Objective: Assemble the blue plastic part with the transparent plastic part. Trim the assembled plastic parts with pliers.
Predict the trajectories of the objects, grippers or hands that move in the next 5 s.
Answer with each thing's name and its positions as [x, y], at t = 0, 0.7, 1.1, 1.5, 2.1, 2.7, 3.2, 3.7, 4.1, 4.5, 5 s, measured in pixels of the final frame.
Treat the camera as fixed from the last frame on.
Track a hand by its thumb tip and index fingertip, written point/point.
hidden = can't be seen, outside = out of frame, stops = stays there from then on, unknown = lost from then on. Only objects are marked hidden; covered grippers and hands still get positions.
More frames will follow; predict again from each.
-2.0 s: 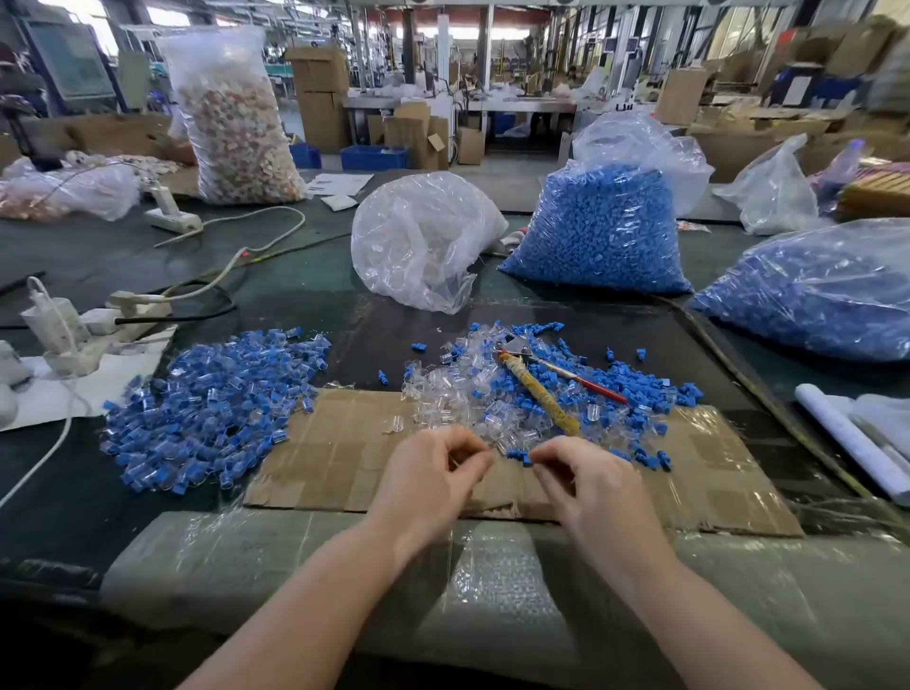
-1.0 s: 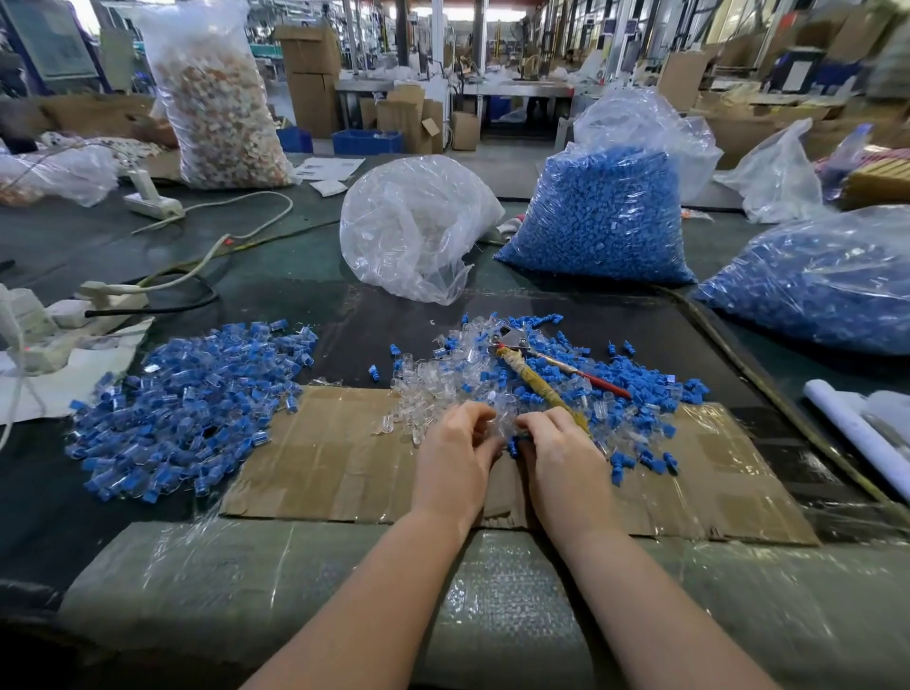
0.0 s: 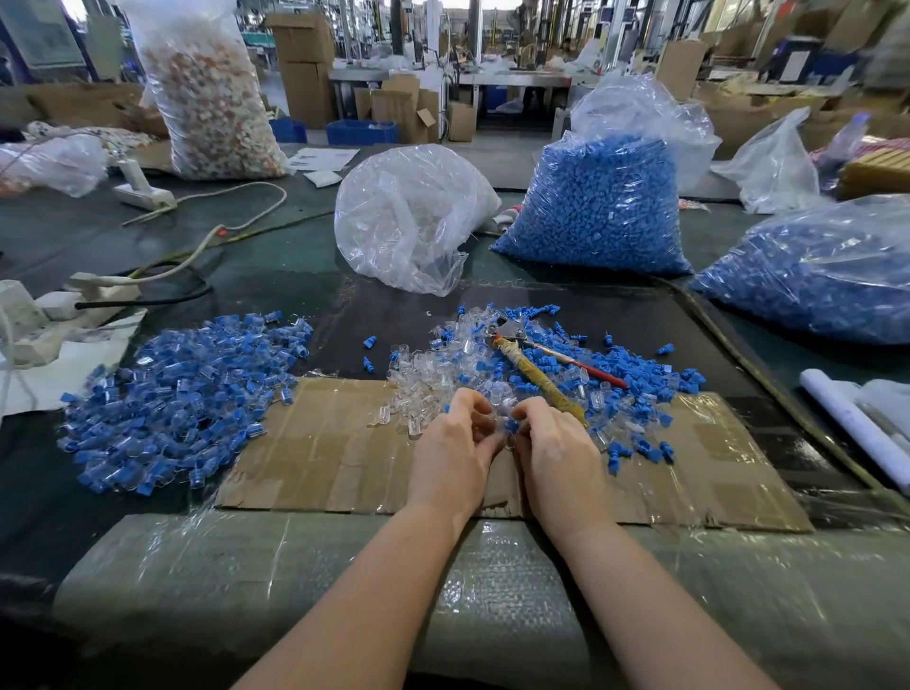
pliers with red and taped yellow handles: [540, 364] [540, 364] [540, 364] [540, 364] [540, 364] [540, 364] [540, 364] [537, 362] [529, 360] [550, 336] [552, 392]
small blue plastic part: [513, 425] [513, 426] [510, 423] [510, 421] [507, 422] [504, 431] [507, 426] hidden hidden hidden [489, 355]
small transparent plastic part: [496, 425] [498, 424] [499, 423] [500, 424] [500, 425] [498, 429] [501, 423] hidden hidden hidden [485, 355]
left hand: [503, 430]/[494, 411] [508, 433]/[509, 425] [499, 426]/[508, 404] [497, 420]/[506, 412] [495, 427]/[504, 417] [490, 421]/[507, 416] [499, 420]/[505, 415] [499, 389]/[501, 389] [489, 384]/[492, 383] [485, 375]/[488, 373] [483, 356]/[485, 355]
right hand: [517, 433]/[512, 419] [518, 441]/[511, 417] [518, 443]/[506, 403] [515, 424]/[512, 421] [506, 425]/[514, 439] [486, 441]/[492, 415] [508, 435]/[500, 403] [539, 386]/[569, 364] [531, 390]/[558, 362] [550, 348]/[567, 351] [568, 437]/[549, 417]

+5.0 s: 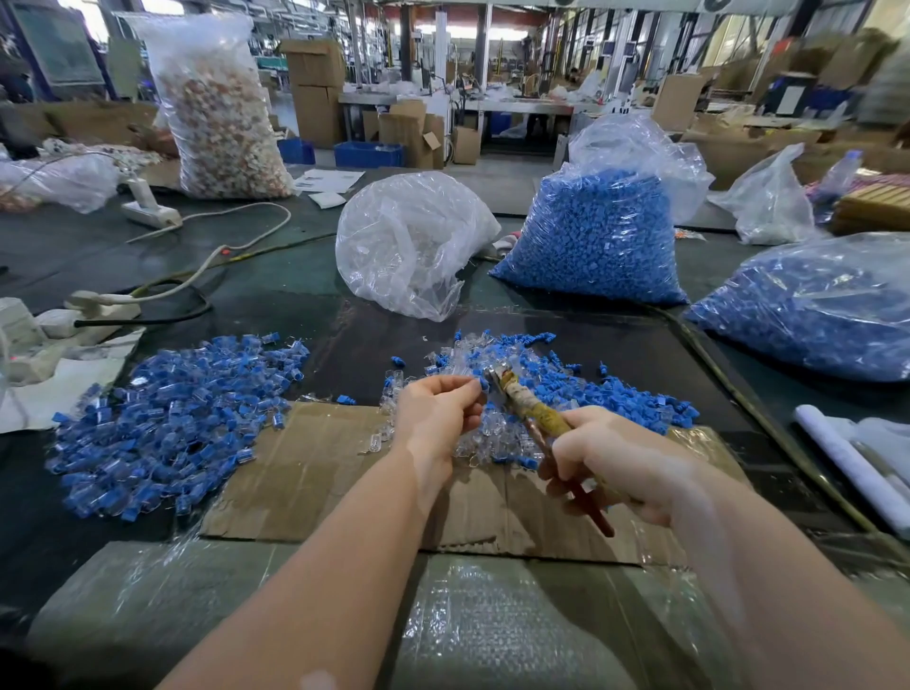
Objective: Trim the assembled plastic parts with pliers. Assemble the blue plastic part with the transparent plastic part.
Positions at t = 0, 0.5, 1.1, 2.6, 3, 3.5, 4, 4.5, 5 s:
pliers with red and taped yellow handles: [543, 427] [535, 436] [539, 443] [622, 428] stops
small transparent plastic part: hidden hidden hidden hidden hidden hidden [507, 434] [489, 418] [490, 418]
left hand: [477, 386]/[478, 386] [473, 393]/[475, 391] [473, 398]/[476, 394] [506, 450]/[504, 442] [514, 434]/[508, 411] [529, 433]/[530, 416] [503, 419]/[507, 411] [483, 417]/[488, 396] [489, 412]/[493, 402]
right hand: [559, 473]/[541, 451] [550, 483]/[534, 462] [546, 484]/[539, 475] [552, 454]/[557, 438] [535, 476]/[545, 473] [539, 463]/[539, 465] [544, 467]/[542, 465] [535, 443]/[530, 445] [524, 442]/[515, 442]

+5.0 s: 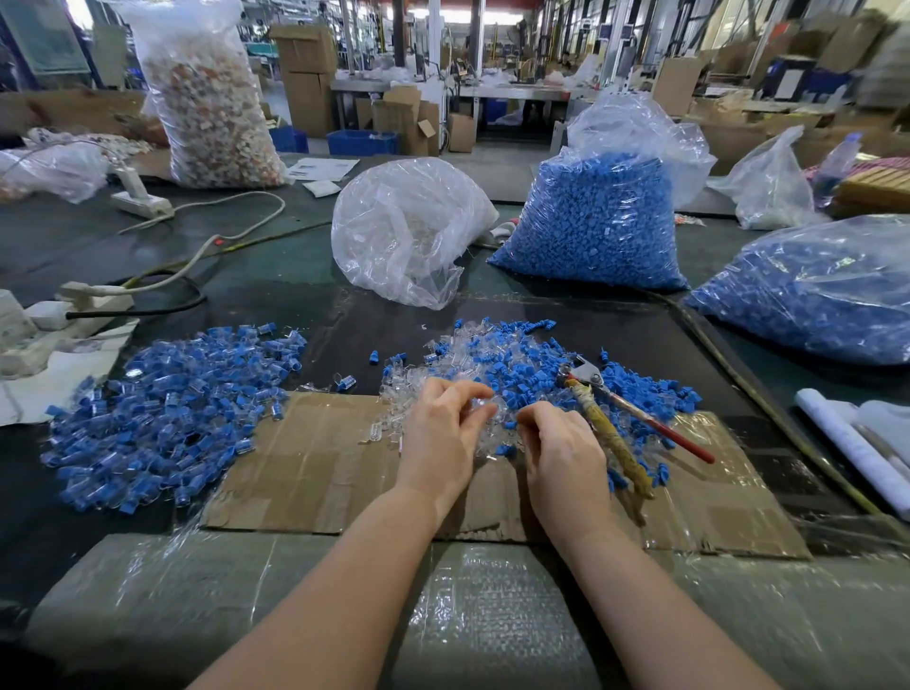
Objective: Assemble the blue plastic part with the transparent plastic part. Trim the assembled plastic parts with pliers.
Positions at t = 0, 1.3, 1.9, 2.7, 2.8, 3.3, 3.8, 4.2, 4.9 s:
pliers with red and taped yellow handles: [624, 414] [624, 414] [624, 414] [590, 390] [564, 385] [539, 418] [530, 423] [529, 427] [567, 389]
small blue plastic part: hidden [502, 425] hidden hidden hidden [469, 376] [469, 380] [469, 384] hidden
small transparent plastic part: [492, 405] [495, 424] [494, 413] [477, 390] [475, 388] [465, 374] [464, 379] [465, 381] hidden
left hand: [491, 399]/[495, 389] [491, 421]/[501, 411] [493, 415]/[499, 408] [482, 386]/[481, 377] [480, 381]/[479, 375] [464, 380]/[465, 374] [460, 384]/[460, 380] [460, 387]/[461, 383] [340, 372]/[349, 364]
right hand: [526, 429]/[518, 429] [502, 436]/[510, 444] [522, 420]/[521, 419] [583, 391]/[603, 393] [559, 390]/[566, 407] [547, 452]/[544, 445] [539, 454]/[525, 439] [539, 453]/[538, 450] [557, 418]/[551, 376]

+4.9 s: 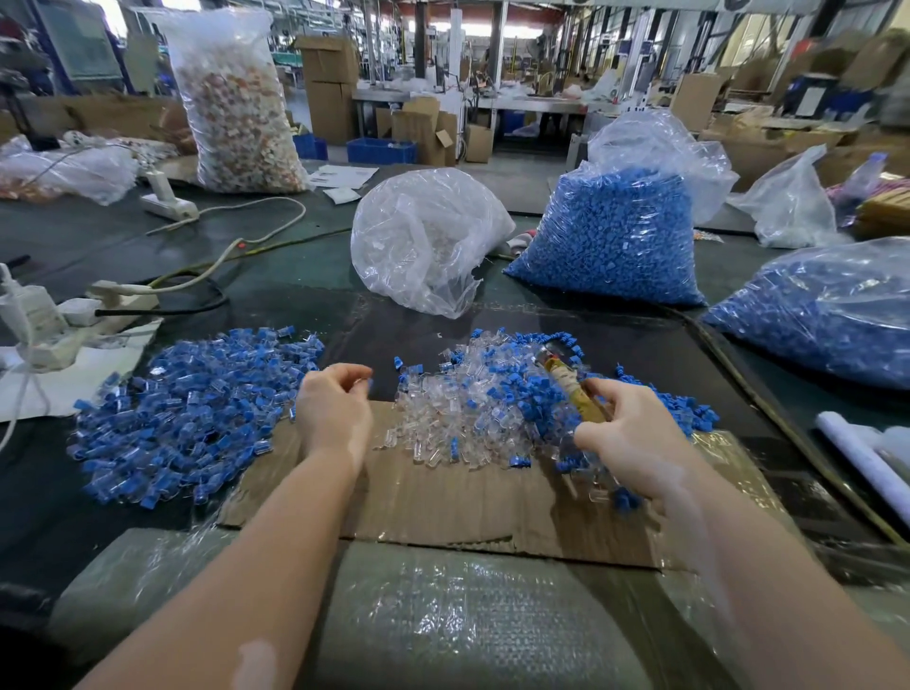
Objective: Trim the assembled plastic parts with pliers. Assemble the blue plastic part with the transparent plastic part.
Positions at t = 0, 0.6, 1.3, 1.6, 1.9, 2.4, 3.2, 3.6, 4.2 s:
pliers with red and taped yellow handles: [584, 403] [625, 427] [646, 432] stops
left hand: [358, 378]/[367, 370] [486, 417]/[491, 415] [522, 446]/[520, 424] [518, 444]/[516, 423] [514, 440]/[510, 417] [497, 432]/[504, 411] [496, 438]/[501, 414] [492, 431]/[499, 409] [490, 430]/[498, 427]
right hand: [573, 431]/[568, 389] [603, 428]/[634, 399] [560, 458]/[551, 457] [573, 465]/[563, 469] [573, 443]/[557, 449] [539, 449]/[529, 430] [542, 448]/[537, 447] [531, 463]/[531, 464] [518, 484]/[526, 482]

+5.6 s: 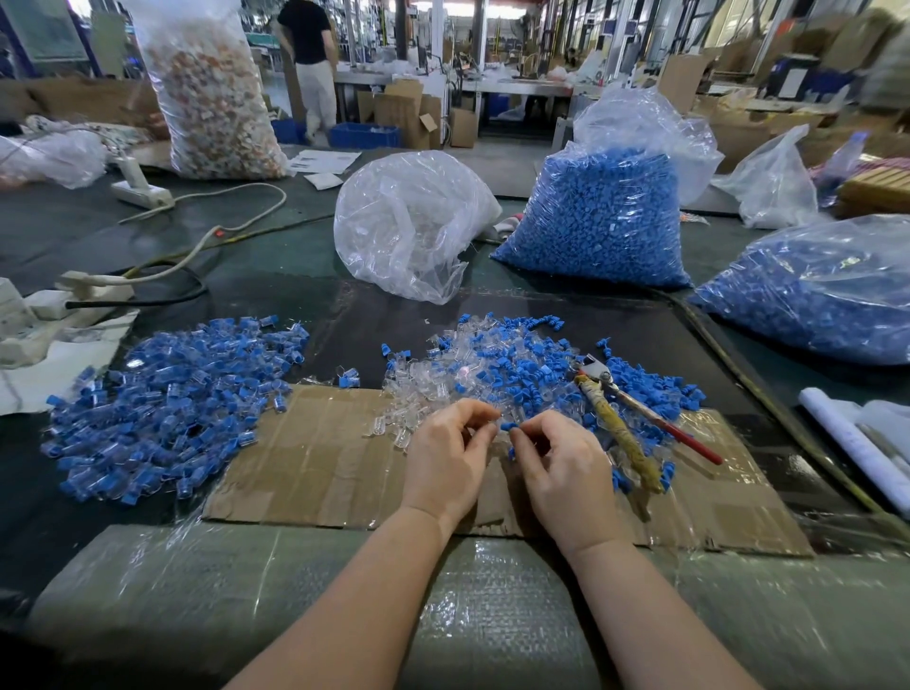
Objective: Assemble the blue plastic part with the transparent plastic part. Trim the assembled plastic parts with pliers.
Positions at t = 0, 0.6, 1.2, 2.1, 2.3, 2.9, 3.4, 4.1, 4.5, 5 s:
pliers with red and taped yellow handles: [634, 411] [634, 411] [634, 411] [623, 416] [622, 411] [540, 411] [536, 416] [537, 421] [526, 417] [580, 389]
small blue plastic part: [509, 425] [508, 427] [505, 427] hidden hidden [475, 364] [474, 370] [478, 375] [466, 369] hidden
small transparent plastic part: [498, 424] [500, 427] [500, 426] hidden hidden [471, 364] [470, 369] [474, 374] [461, 368] hidden
left hand: [493, 424]/[505, 418] [496, 431]/[510, 420] [498, 427]/[504, 419] [500, 394]/[503, 390] [500, 382]/[499, 379] [464, 366]/[468, 361] [463, 371]/[467, 368] [468, 382]/[470, 375] [456, 373]/[459, 368] [294, 363]/[302, 354]
right hand: [511, 431]/[517, 442] [512, 434]/[514, 443] [501, 443]/[500, 420] [609, 436]/[639, 423] [613, 416]/[637, 413] [545, 447]/[539, 437] [542, 448]/[523, 443] [541, 451]/[530, 445] [515, 456]/[494, 411] [575, 412]/[565, 376]

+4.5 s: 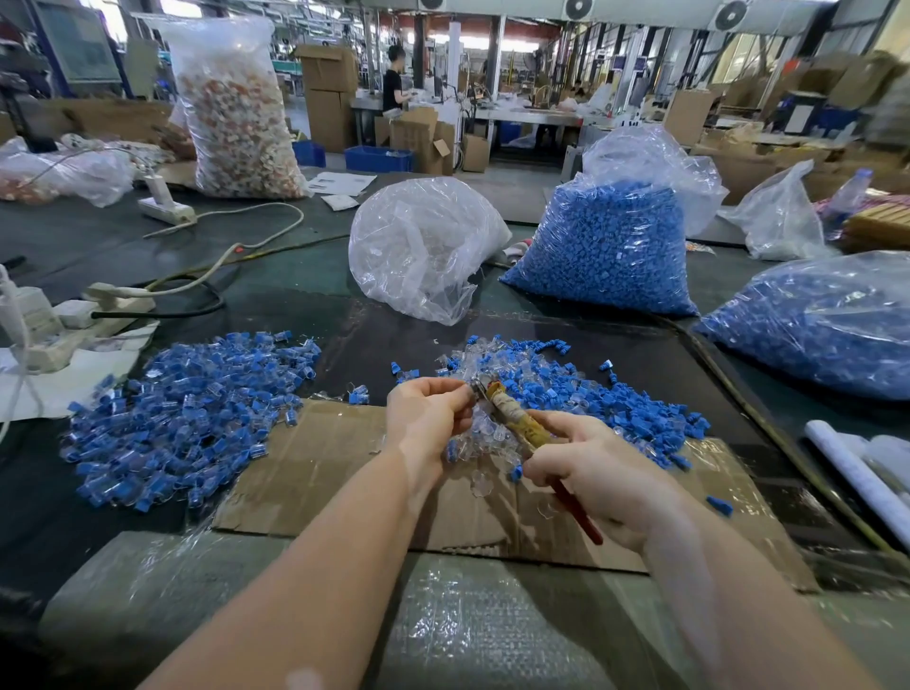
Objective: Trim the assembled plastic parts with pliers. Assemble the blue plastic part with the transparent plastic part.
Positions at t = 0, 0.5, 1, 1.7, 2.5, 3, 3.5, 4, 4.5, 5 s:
pliers with red and taped yellow handles: [532, 440] [585, 414] [619, 431] [635, 440] [635, 440] [635, 440] [635, 440] [635, 440] [625, 436] [627, 431]
small transparent plastic part: hidden hidden hidden [485, 415] [492, 434] [494, 441] [492, 441] [494, 443] hidden hidden
left hand: [464, 394]/[467, 389] [307, 378]/[314, 370] [500, 449]/[505, 438] [481, 418]/[492, 412] [489, 435]/[497, 427] [489, 440]/[496, 438] [483, 436]/[496, 435] [491, 440]/[497, 436] [488, 416]/[495, 411] [483, 402]/[490, 400]
right hand: [520, 477]/[500, 433] [580, 436]/[571, 400] [595, 430]/[625, 404] [538, 449]/[531, 443] [516, 437]/[509, 438] [505, 443]/[508, 454] [492, 453]/[487, 431] [495, 454]/[491, 429] [609, 458]/[640, 445] [624, 445]/[642, 424]

